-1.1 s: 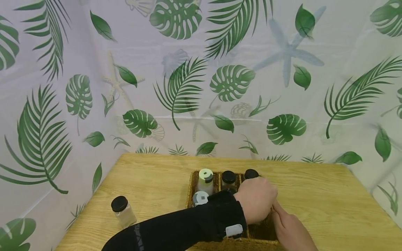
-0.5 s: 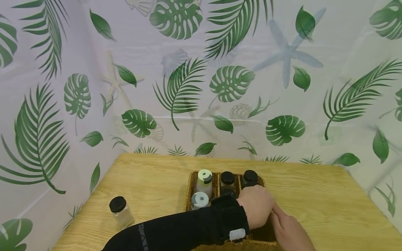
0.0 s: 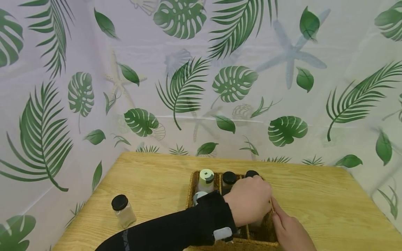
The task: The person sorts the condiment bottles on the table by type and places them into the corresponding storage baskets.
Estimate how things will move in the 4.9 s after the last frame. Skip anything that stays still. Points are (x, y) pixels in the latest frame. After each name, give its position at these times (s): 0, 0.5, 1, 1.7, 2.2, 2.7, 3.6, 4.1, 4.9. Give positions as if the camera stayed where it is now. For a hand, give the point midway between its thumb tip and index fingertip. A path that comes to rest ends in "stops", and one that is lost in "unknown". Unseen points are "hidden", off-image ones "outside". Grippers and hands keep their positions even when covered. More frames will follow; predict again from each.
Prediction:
black-lidded glass jar of pale seasoning: (124, 211) (124, 211) (124, 211) (124, 211) (126, 212) (131, 206) (177, 181) (220, 178) hidden
left hand: (264, 198) (222, 174) (178, 173) (143, 191) (138, 194) (142, 190) (184, 171) (220, 172) (269, 199)

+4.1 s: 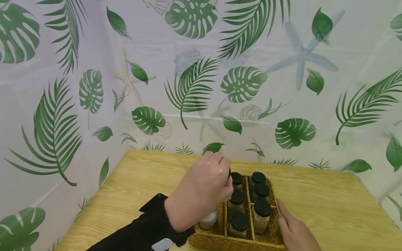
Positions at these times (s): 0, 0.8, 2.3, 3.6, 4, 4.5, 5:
black-lidded glass spice jar: (261, 215) (261, 215) (261, 215) (261, 215) (261, 215) (260, 207) (257, 196)
black-lidded glass jar of pale seasoning: (229, 178) hidden hidden (266, 232) (266, 232) (266, 230) (263, 217)
woven divided storage basket: (236, 216) (236, 216) (236, 216) (236, 216) (236, 214) (235, 212) (234, 202)
left hand: (229, 172) (277, 201) (284, 233) (197, 185) (202, 195) (202, 194) (203, 186)
right hand: (277, 199) (275, 201) (276, 206) (276, 198) (277, 199) (276, 197) (273, 187)

